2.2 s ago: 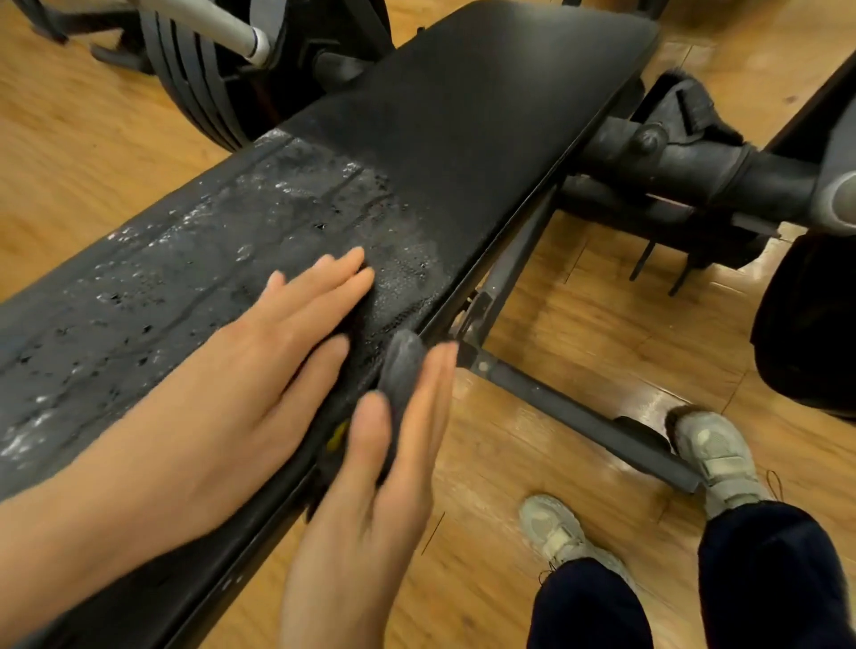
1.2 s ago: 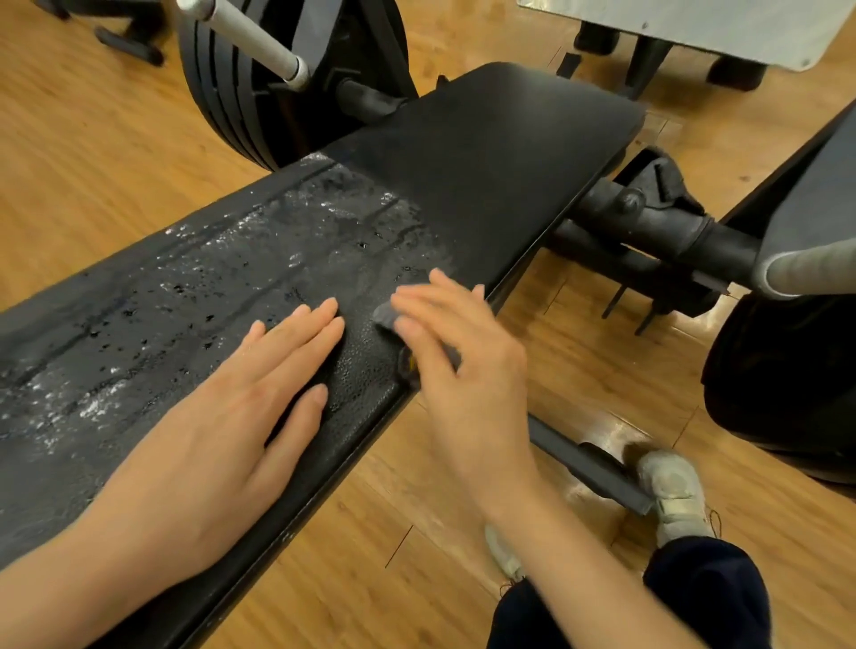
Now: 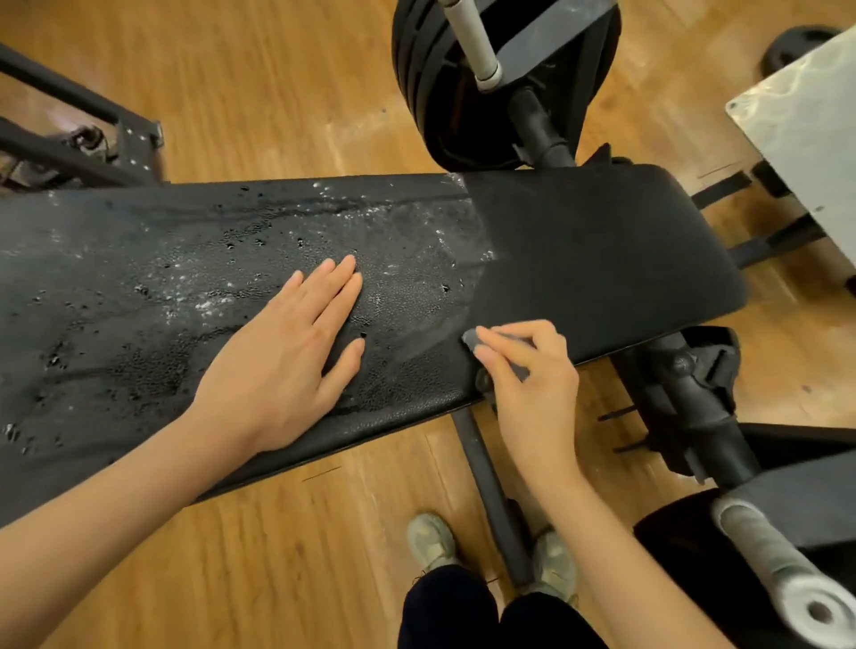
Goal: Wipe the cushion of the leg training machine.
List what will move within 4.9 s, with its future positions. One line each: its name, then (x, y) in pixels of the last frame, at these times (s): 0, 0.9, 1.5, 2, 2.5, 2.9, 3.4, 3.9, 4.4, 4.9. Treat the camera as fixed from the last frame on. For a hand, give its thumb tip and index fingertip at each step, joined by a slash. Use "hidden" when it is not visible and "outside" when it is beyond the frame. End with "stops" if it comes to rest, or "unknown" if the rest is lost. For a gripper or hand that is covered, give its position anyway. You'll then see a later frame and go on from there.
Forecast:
small grey cloth: (487, 361) (448, 332) (429, 334) (439, 365) (483, 276) (507, 255) (490, 245) (396, 236) (446, 233) (450, 238)
left hand: (362, 339)/(354, 272) (360, 334)/(350, 275) (359, 334)/(351, 272) (320, 285)/(283, 228) stops
right hand: (479, 342)/(470, 329) (429, 297)/(427, 292) (415, 306)/(404, 299) (406, 361)/(393, 340) (484, 266)/(473, 244) (499, 248)/(486, 229) (480, 240)/(472, 228) (393, 234)/(384, 225) (439, 217)/(427, 206) (440, 222)/(427, 213)

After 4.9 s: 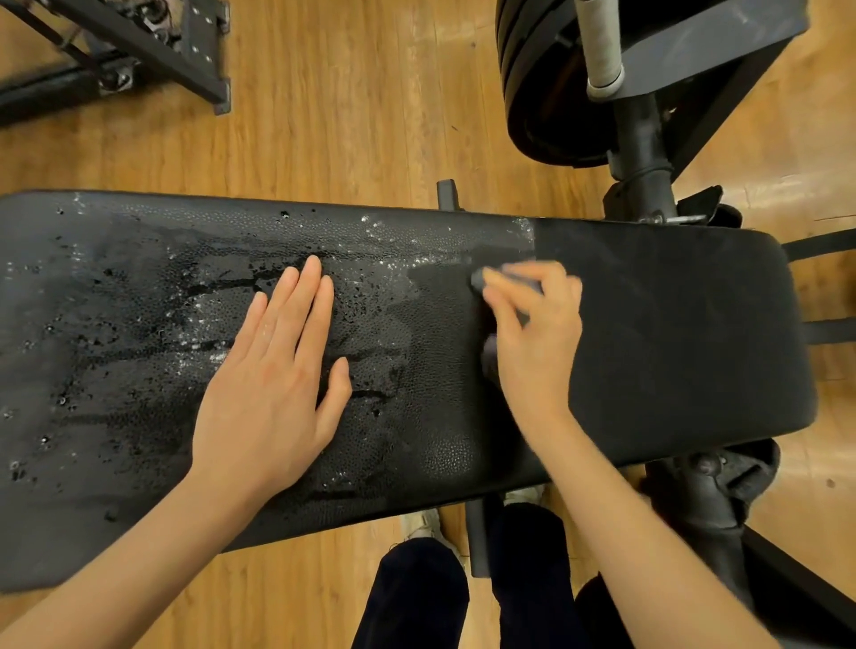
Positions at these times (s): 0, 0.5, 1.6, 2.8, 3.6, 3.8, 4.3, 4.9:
small grey cloth: (498, 310) (504, 347) (448, 257) (455, 309) (416, 310) (402, 231) (415, 251) (332, 206)
left hand: (341, 352)/(319, 275) (342, 355)/(318, 278) (317, 306)/(282, 229) (317, 303)/(283, 227) (316, 300)/(279, 226) (318, 302)/(283, 225) (206, 304)/(171, 223) (207, 306)/(170, 227)
right hand: (491, 289)/(480, 275) (493, 322)/(478, 312) (449, 240)/(440, 227) (439, 291)/(434, 264) (414, 286)/(409, 257) (396, 197)/(387, 183) (405, 218)/(398, 196) (316, 182)/(301, 180)

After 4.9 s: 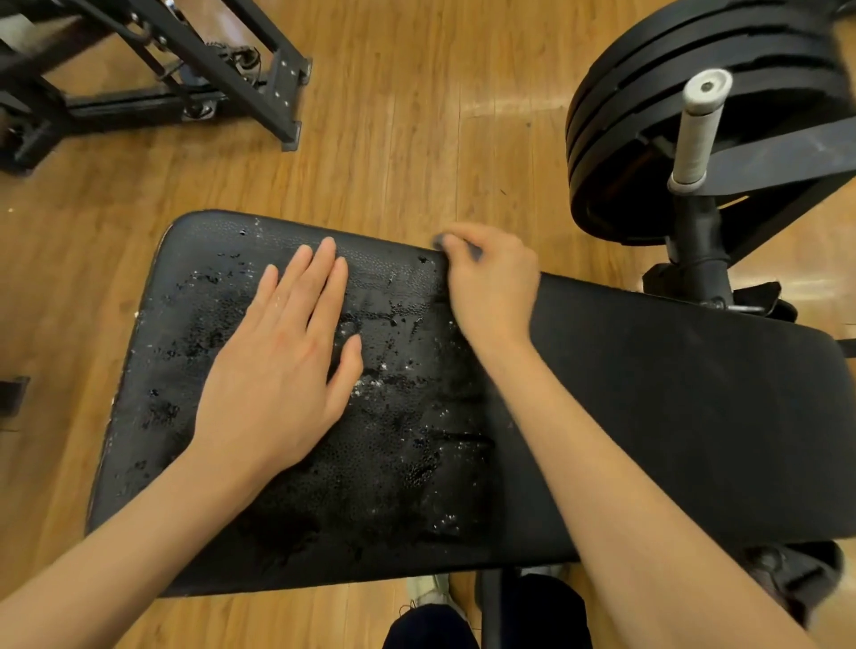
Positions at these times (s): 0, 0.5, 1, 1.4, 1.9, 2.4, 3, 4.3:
small grey cloth: (463, 257) (444, 271) (453, 361) (487, 360) (449, 304) (475, 344) (454, 396) (356, 535)
left hand: (355, 333)/(329, 257) (356, 329)/(331, 254) (355, 329)/(330, 255) (357, 328)/(332, 252) (358, 331)/(334, 256) (320, 399)/(318, 311) (306, 421)/(303, 331) (267, 502)/(282, 400)
right hand: (455, 235)/(439, 231) (431, 261)/(424, 238) (441, 360)/(439, 325) (478, 356)/(482, 323) (443, 302)/(442, 275) (465, 347)/(460, 323) (452, 393)/(441, 370) (333, 532)/(327, 516)

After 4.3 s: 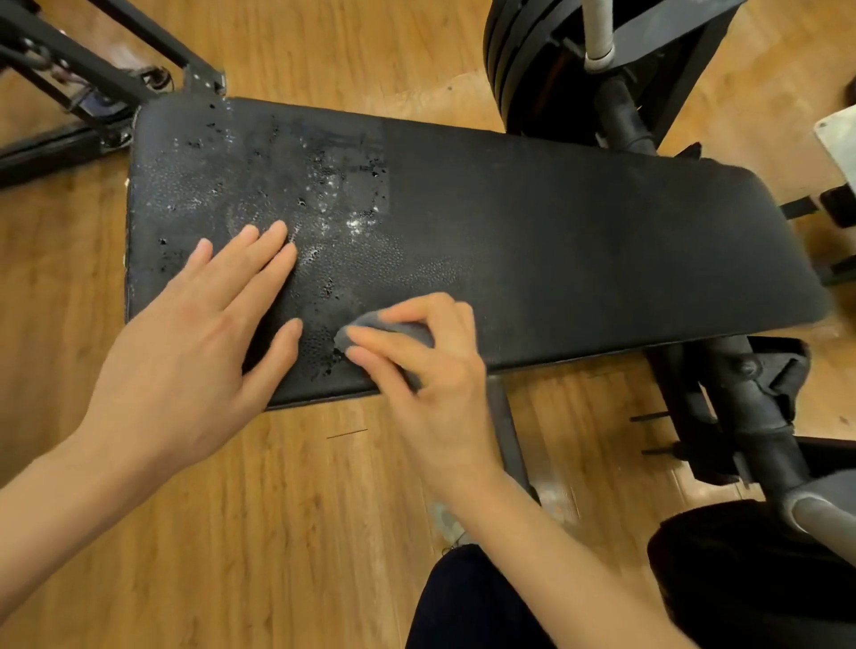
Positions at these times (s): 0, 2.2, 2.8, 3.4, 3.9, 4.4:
small grey cloth: (388, 343) (498, 346) (376, 328) (399, 276) (364, 236) (351, 315)
left hand: (298, 319)/(287, 244) (202, 293)/(275, 275) (195, 293)/(277, 277) (202, 288)/(278, 276) (214, 294)/(283, 280) (227, 195)/(239, 153)
right hand: (365, 343)/(356, 331) (501, 365)/(528, 348) (367, 318)/(368, 290) (406, 256)/(390, 227) (352, 224)/(348, 203) (317, 309)/(304, 284)

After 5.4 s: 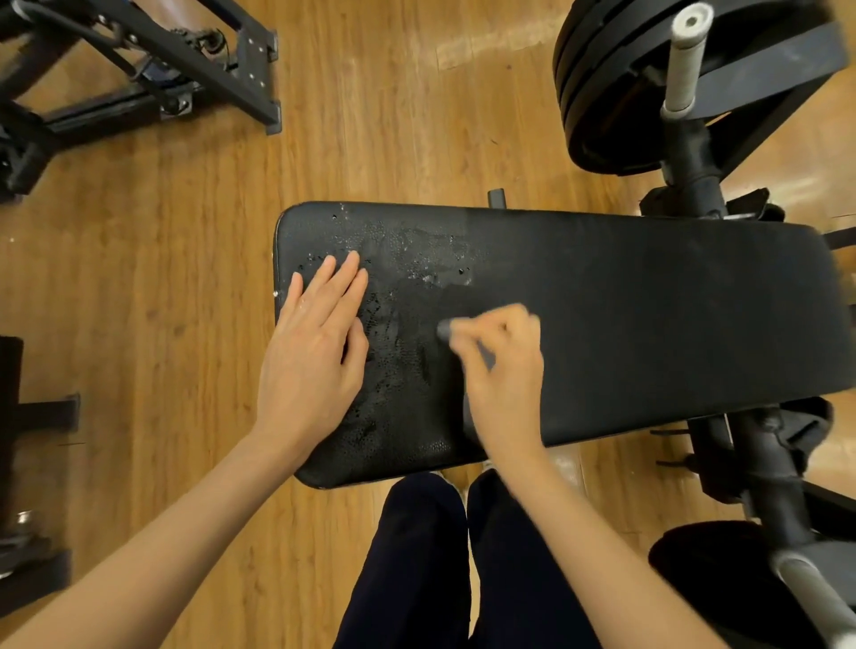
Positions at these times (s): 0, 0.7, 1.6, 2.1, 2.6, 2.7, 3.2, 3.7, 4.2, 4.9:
small grey cloth: (469, 361) (462, 360) (397, 320) (494, 321) (499, 296) (493, 294) (465, 260) (489, 241) (387, 215) (407, 199)
left hand: (352, 316)/(357, 268) (355, 315)/(359, 266) (350, 316)/(356, 267) (352, 314)/(357, 266) (354, 315)/(358, 264) (354, 316)/(357, 266) (350, 275)/(337, 222) (352, 277)/(341, 224) stops
right hand: (459, 338)/(451, 330) (448, 329)/(439, 319) (391, 311)/(386, 304) (490, 282)/(482, 272) (494, 267)/(502, 258) (471, 279)/(487, 259) (463, 247)/(452, 234) (480, 228)/(479, 220) (374, 208)/(372, 201) (398, 188)/(391, 196)

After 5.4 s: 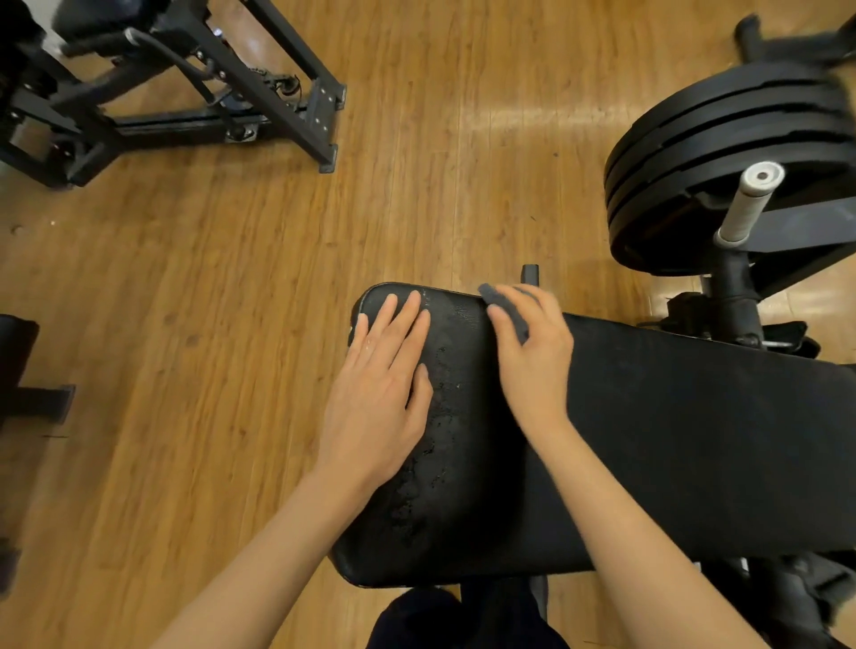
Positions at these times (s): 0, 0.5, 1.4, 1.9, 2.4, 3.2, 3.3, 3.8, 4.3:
small grey cloth: (506, 310) (505, 312) (416, 385) (399, 308) (379, 306) (358, 415) (350, 475) (408, 417) (456, 372)
left hand: (420, 360)/(417, 307) (375, 396)/(361, 335) (375, 397)/(357, 337) (350, 454)/(329, 396) (348, 451)/(333, 396) (333, 478)/(332, 423) stops
right hand: (497, 305)/(498, 284) (499, 303)/(491, 287) (408, 386)/(408, 356) (383, 299)/(383, 280) (367, 304)/(360, 286) (353, 420)/(345, 390) (346, 482)/(338, 452) (404, 419)/(401, 392) (445, 371)/(452, 346)

